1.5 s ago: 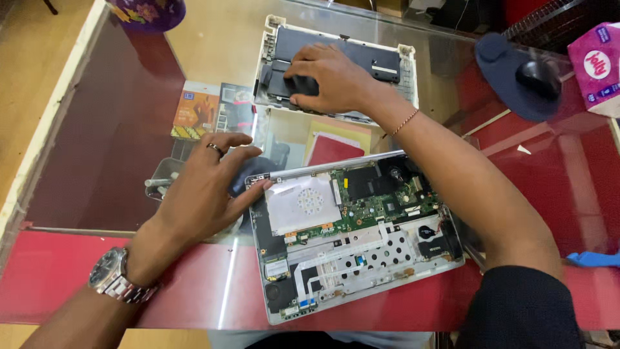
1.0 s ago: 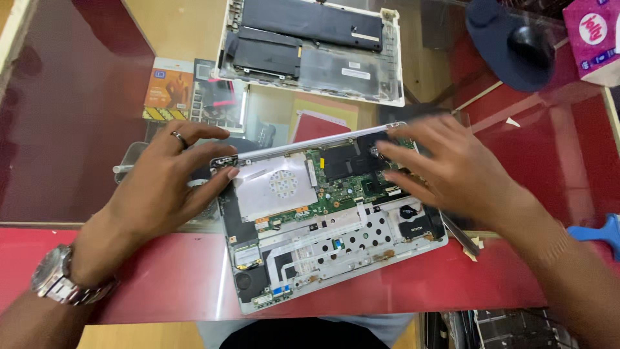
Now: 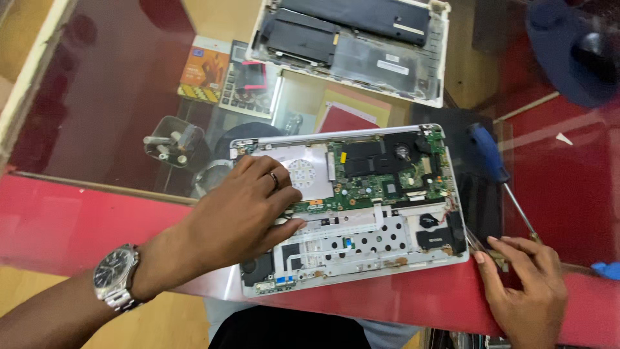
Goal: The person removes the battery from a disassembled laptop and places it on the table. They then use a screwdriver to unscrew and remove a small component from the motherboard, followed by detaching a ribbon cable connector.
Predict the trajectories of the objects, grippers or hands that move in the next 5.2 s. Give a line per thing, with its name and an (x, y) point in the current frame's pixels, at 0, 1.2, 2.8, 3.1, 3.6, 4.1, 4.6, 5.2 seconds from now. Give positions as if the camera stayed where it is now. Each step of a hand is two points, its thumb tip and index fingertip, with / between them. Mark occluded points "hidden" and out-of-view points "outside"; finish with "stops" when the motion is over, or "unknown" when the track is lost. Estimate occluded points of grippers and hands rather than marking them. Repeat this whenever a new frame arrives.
blue-handled screwdriver: (505, 182) (505, 182) hidden (543, 78) (527, 95) (505, 152) (496, 154) (494, 162)
left hand: (304, 225)/(292, 203) (302, 221)/(296, 199) (231, 150)/(244, 141) (223, 123)/(238, 128) (220, 156)/(236, 140) (236, 194)/(234, 169) (255, 283)/(261, 215) (273, 232)/(269, 200)

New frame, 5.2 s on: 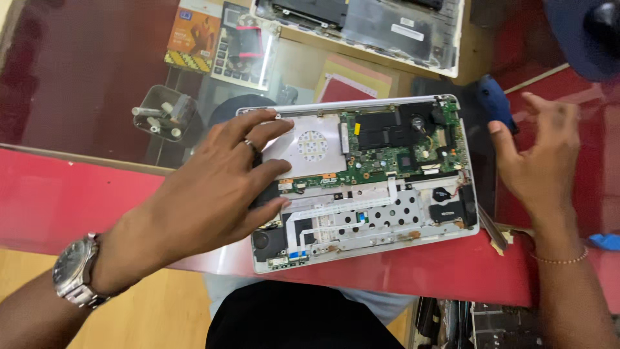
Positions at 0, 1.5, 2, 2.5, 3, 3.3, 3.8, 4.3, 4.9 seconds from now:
blue-handled screwdriver: (510, 130) (510, 130) (510, 130) (511, 128) (527, 166) (424, 142) (345, 193) (340, 188) (336, 191)
left hand: (289, 203)/(283, 171) (324, 190)/(308, 161) (325, 198)/(298, 177) (323, 198)/(310, 158) (227, 221)/(231, 197) (240, 248)/(244, 221) (235, 240)/(241, 212) (247, 232)/(276, 208) (249, 234)/(278, 211)
right hand: (495, 123)/(525, 98) (487, 135)/(515, 105) (496, 135)/(522, 108) (501, 130)/(512, 120) (581, 175)/(525, 152) (450, 150)/(436, 118) (339, 225)/(358, 178) (337, 219)/(350, 171) (334, 223)/(341, 174)

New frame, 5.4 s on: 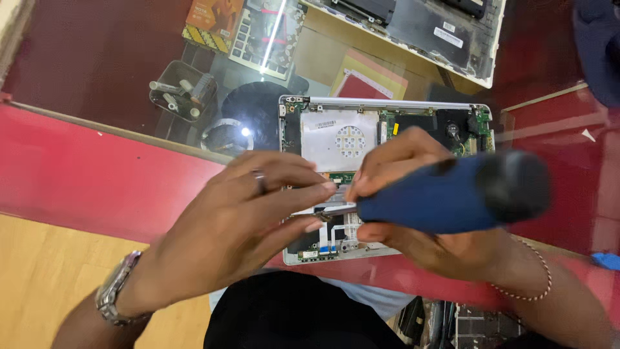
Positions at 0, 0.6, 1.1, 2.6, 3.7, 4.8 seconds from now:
blue-handled screwdriver: (397, 204) (401, 213) (410, 214) (418, 220) (382, 209) (423, 193)
left hand: (317, 227)/(331, 187) (340, 224)/(347, 216) (347, 224)/(341, 209) (351, 231)/(332, 217) (324, 225)/(322, 212) (346, 221)/(353, 199)
right hand: (358, 232)/(359, 190) (378, 298)/(474, 193) (388, 271)/(503, 165) (338, 239)/(482, 196) (350, 229)/(472, 157) (388, 208)/(544, 140)

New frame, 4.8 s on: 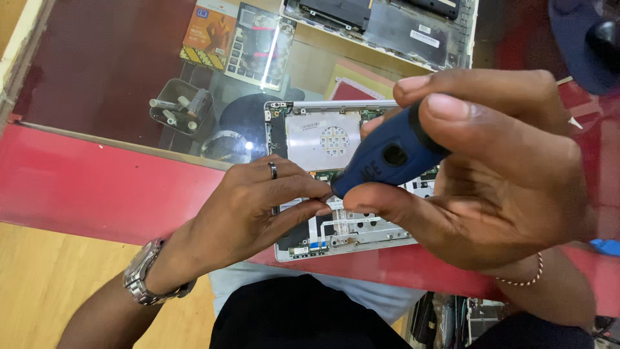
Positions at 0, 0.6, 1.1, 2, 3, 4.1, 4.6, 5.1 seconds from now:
blue-handled screwdriver: (363, 167) (352, 193) (356, 199) (394, 182) (425, 192) (322, 213) (321, 211) (325, 205)
left hand: (327, 212)/(330, 190) (331, 217)/(314, 206) (333, 220)/(313, 207) (342, 222)/(321, 198) (264, 214)/(267, 204) (275, 244)/(265, 239) (275, 243)/(264, 241) (274, 248)/(274, 237)
right hand: (349, 189)/(453, 111) (312, 265)/(426, 161) (344, 221)/(455, 165) (331, 206)/(453, 77) (411, 191)/(400, 172) (300, 254)/(300, 201) (299, 254)/(303, 202) (303, 233)/(301, 200)

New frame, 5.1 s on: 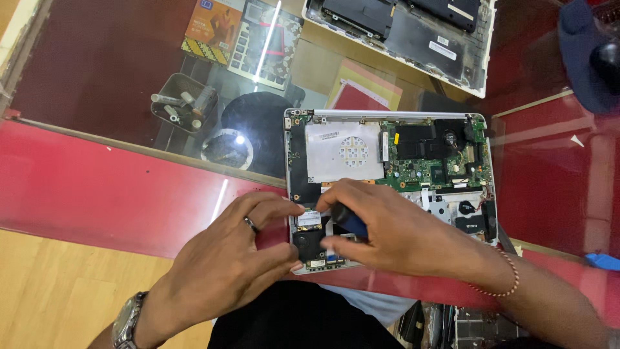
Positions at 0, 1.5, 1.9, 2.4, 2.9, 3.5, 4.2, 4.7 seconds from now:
blue-handled screwdriver: (347, 220) (444, 208) outside (568, 278) outside outside outside (538, 144)
left hand: (297, 264)/(296, 252) (365, 306)/(356, 293) (382, 291)/(377, 289) (431, 285)/(427, 274) (315, 59)/(307, 53) (468, 29)/(468, 25) (471, 55)/(475, 51) (358, 98)/(364, 76)
right hand: (324, 249)/(322, 214) (422, 228)/(411, 187) outside/(616, 226) outside outside outside outside (509, 118)/(532, 97)

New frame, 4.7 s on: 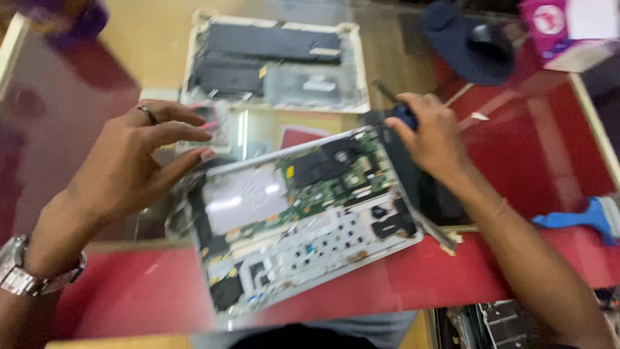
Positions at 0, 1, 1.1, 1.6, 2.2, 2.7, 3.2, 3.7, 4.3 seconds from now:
blue-handled screwdriver: (417, 136) (417, 158) stops
left hand: (210, 157)/(213, 138) (204, 294)/(207, 279) (205, 293)/(203, 281) (189, 295)/(181, 283) (198, 283)/(193, 276) (192, 284)/(185, 275) (191, 279)/(192, 271) (190, 277)/(195, 273) (181, 286)/(190, 281)
right hand: (388, 122)/(399, 99) (249, 271)/(247, 263) (224, 283)/(227, 282) (214, 271)/(218, 274) (216, 275)/(217, 273) (209, 285)/(198, 266) (211, 272)/(200, 271) (210, 274)/(202, 273) (203, 283)/(208, 277)

